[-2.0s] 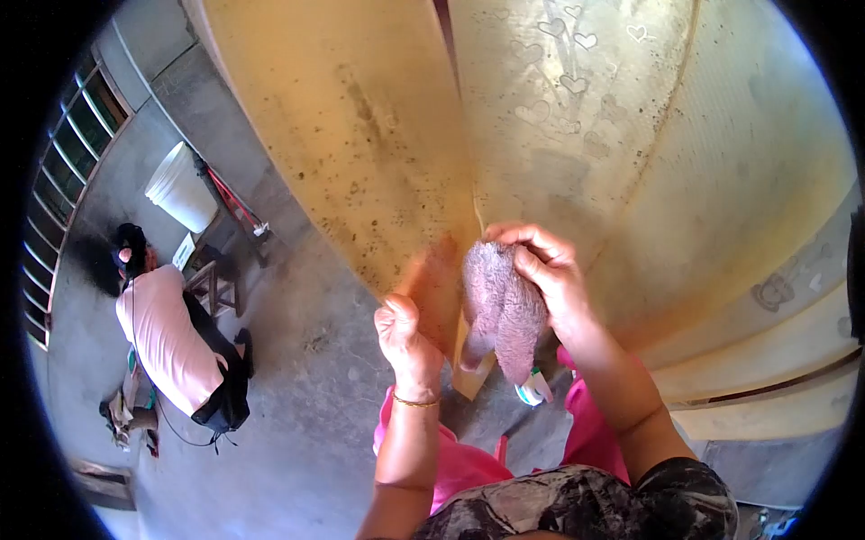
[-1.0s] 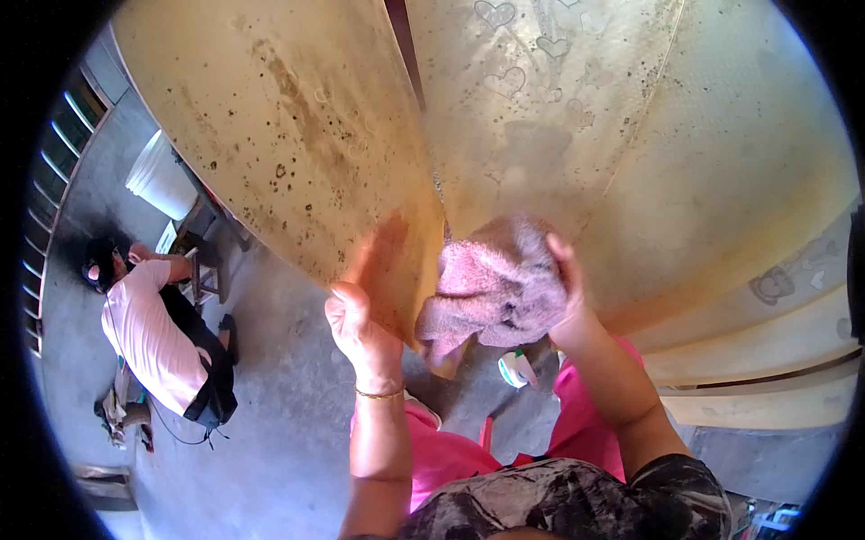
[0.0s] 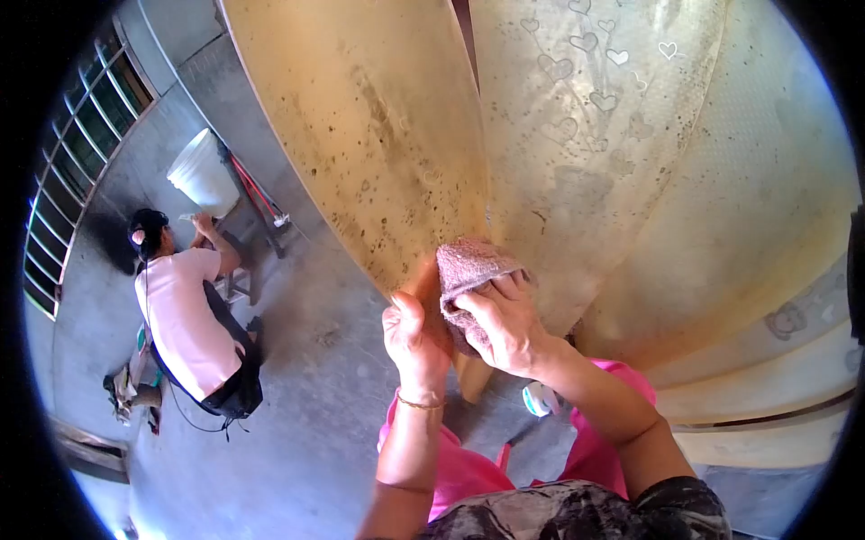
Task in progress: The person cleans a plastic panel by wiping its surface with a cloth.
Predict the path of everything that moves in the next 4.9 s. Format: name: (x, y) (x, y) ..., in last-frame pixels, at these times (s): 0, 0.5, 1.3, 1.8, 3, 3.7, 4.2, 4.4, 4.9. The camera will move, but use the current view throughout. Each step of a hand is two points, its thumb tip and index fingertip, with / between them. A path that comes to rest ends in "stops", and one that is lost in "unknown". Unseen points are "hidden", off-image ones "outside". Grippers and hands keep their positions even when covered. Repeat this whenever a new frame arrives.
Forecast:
pink cloth: (470, 277) (453, 273) (454, 240) (449, 249) (438, 260) (437, 258) (456, 241) (442, 244) (452, 246)
yellowed plastic curtain strip: (378, 142) (371, 135) (369, 116) (358, 120) (334, 90) stops
left hand: (393, 298)/(434, 254) (390, 295)/(428, 250) (385, 292)/(422, 234) (377, 293)/(424, 237) (356, 284)/(409, 219) (360, 282)/(411, 214) (369, 283)/(423, 224) stops
right hand: (459, 321)/(457, 291) (444, 316)/(442, 286) (440, 300)/(439, 250) (439, 309)/(436, 263) (425, 322)/(419, 276) (424, 318)/(426, 269) (430, 308)/(439, 257) (431, 311)/(437, 263) (427, 312)/(435, 265)

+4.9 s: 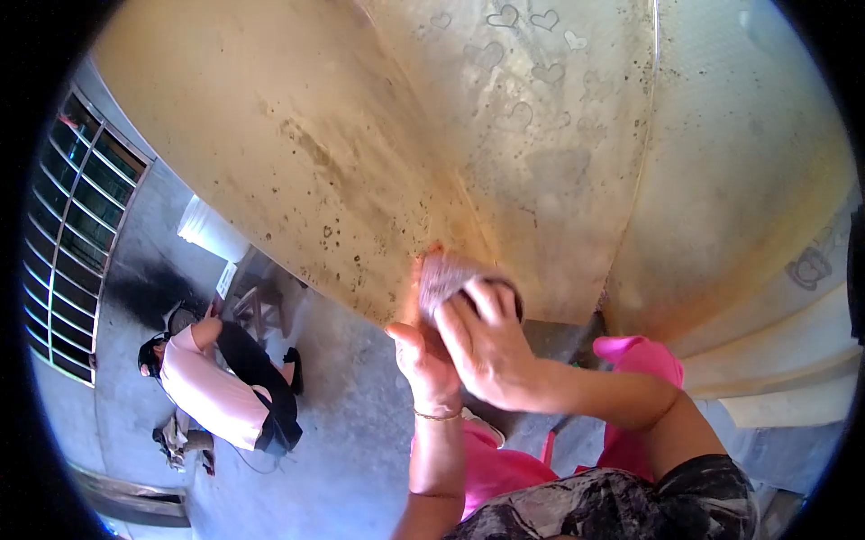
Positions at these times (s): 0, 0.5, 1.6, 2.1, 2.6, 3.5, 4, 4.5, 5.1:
pink cloth: (451, 277) (443, 292) (455, 288) (467, 276) (470, 301) (479, 284) (474, 314) (464, 314) (441, 287)
yellowed plastic curtain strip: (300, 148) (302, 150) hidden (303, 151) (302, 150) (309, 166) (312, 172) (306, 172) (326, 181)
right hand: (439, 343)/(438, 299) (442, 355)/(437, 311) (451, 347)/(448, 302) (450, 344)/(449, 299) (453, 360)/(450, 318) (466, 341)/(467, 302) (456, 374)/(450, 335) (447, 371)/(433, 342) (446, 349)/(435, 311)

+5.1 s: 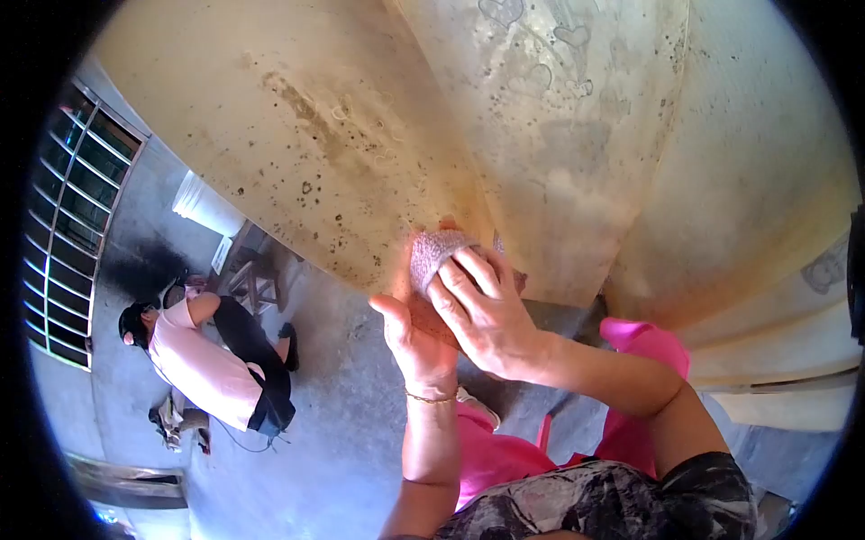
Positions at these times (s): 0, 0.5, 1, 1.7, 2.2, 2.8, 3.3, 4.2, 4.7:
pink cloth: (438, 252) (387, 276) (357, 250) (363, 270) (344, 245) (349, 239) (348, 255) (345, 230) (374, 259)
yellowed plastic curtain strip: (311, 128) (311, 123) (321, 118) (352, 112) (346, 112) (333, 103) (346, 108) (350, 102) hidden
left hand: (360, 302)/(412, 232) (332, 303)/(364, 236) (316, 275)/(360, 209) (322, 281)/(377, 233) (324, 285)/(376, 232) (329, 282)/(380, 229) (337, 285)/(388, 236) (338, 285)/(393, 231) unknown
right hand: (441, 324)/(429, 280) (409, 345)/(382, 300) (388, 317)/(362, 273) (398, 328)/(364, 291) (378, 312)/(350, 269) (381, 307)/(348, 263) (372, 312)/(347, 268) (364, 303)/(350, 256) (381, 318)/(369, 273)

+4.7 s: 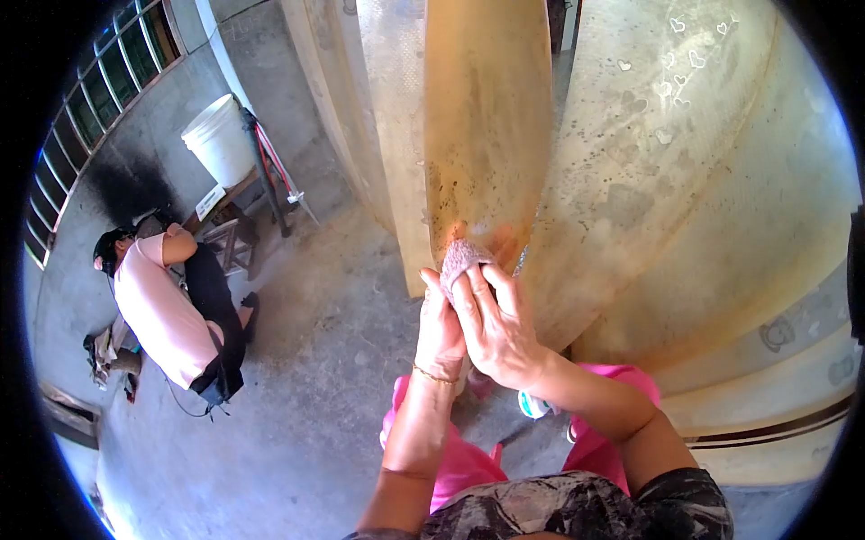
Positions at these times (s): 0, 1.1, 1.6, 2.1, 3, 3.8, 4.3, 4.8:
pink cloth: (462, 258) (462, 245) (466, 257) (477, 240) (464, 249) (472, 234) (486, 223) (483, 228)
right hand: (449, 309)/(457, 268) (457, 305)/(460, 259) (464, 308)/(467, 263) (481, 295)/(476, 253) (468, 299)/(468, 255) (476, 295)/(475, 249) (491, 273)/(489, 227) (490, 269)/(491, 221)

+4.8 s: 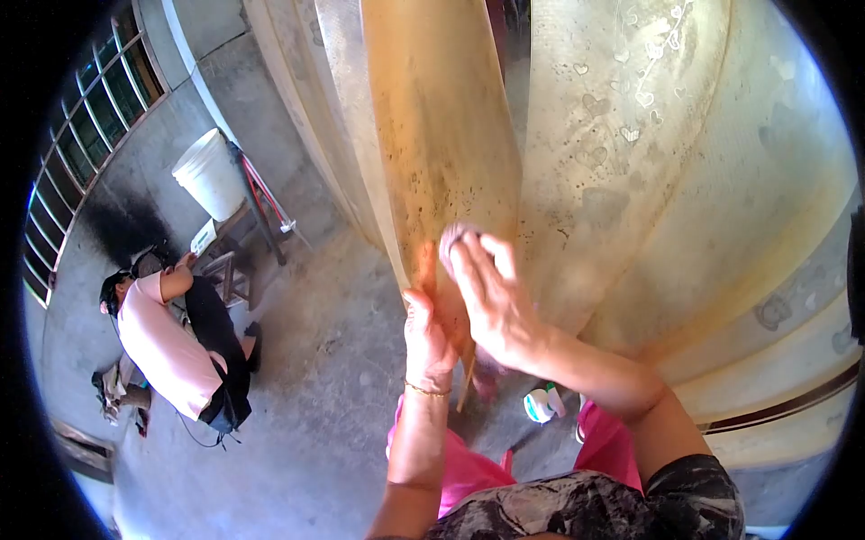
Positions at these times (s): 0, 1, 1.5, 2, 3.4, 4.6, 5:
pink cloth: (453, 240) (513, 299) (538, 300) (536, 307) (503, 249) (528, 265) (553, 220)
yellowed plastic curtain strip: (445, 135) (443, 134) (430, 132) (420, 137) (455, 126) (478, 121) (487, 100)
left hand: (404, 292)/(430, 240) (419, 297)/(445, 245) (435, 291)/(458, 246) (426, 298)/(461, 249) (465, 278)/(490, 231) (483, 297)/(514, 241) (499, 294)/(529, 240)
right hand: (465, 280)/(459, 233) (519, 278)/(511, 227) (546, 270)/(518, 242) (537, 273)/(521, 255) (506, 287)/(509, 280) (524, 319)/(534, 302) (547, 273)/(557, 259)

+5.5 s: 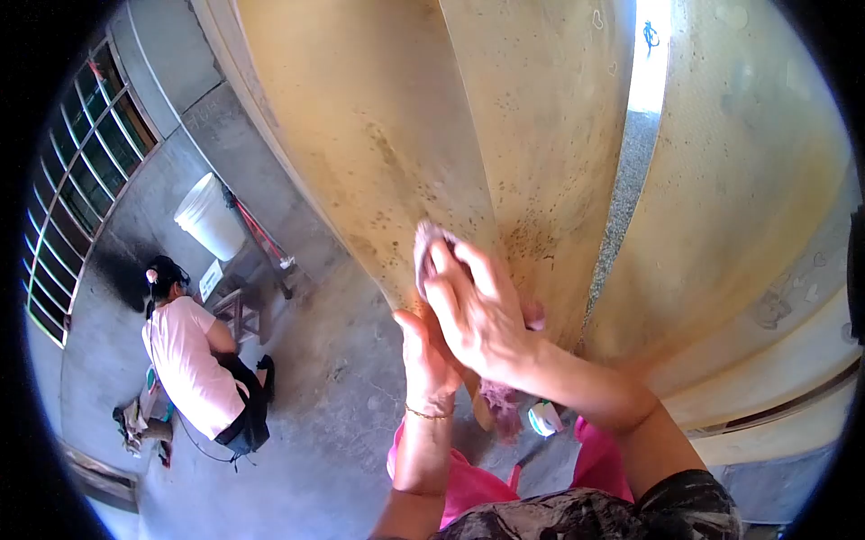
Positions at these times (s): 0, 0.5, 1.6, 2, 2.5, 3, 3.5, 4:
pink cloth: (427, 246) (422, 279) (415, 274) (411, 266) (412, 277) (418, 305) (410, 252) (413, 270)
yellowed plastic curtain strip: (378, 148) (389, 162) (406, 181) (400, 177) (401, 180) (409, 182) (391, 179) (385, 178)
left hand: (386, 314)/(434, 265) (385, 326)/(430, 279) (396, 339)/(433, 294) (390, 339)/(434, 292) (389, 341)/(429, 295) (385, 343)/(427, 299) (382, 347)/(419, 292) (377, 346)/(418, 292)
right hand: (435, 306)/(440, 282) (430, 332)/(433, 302) (427, 322)/(427, 303) (424, 316)/(420, 295) (425, 321)/(423, 302) (431, 342)/(428, 323) (423, 305)/(416, 284) (424, 313)/(424, 293)

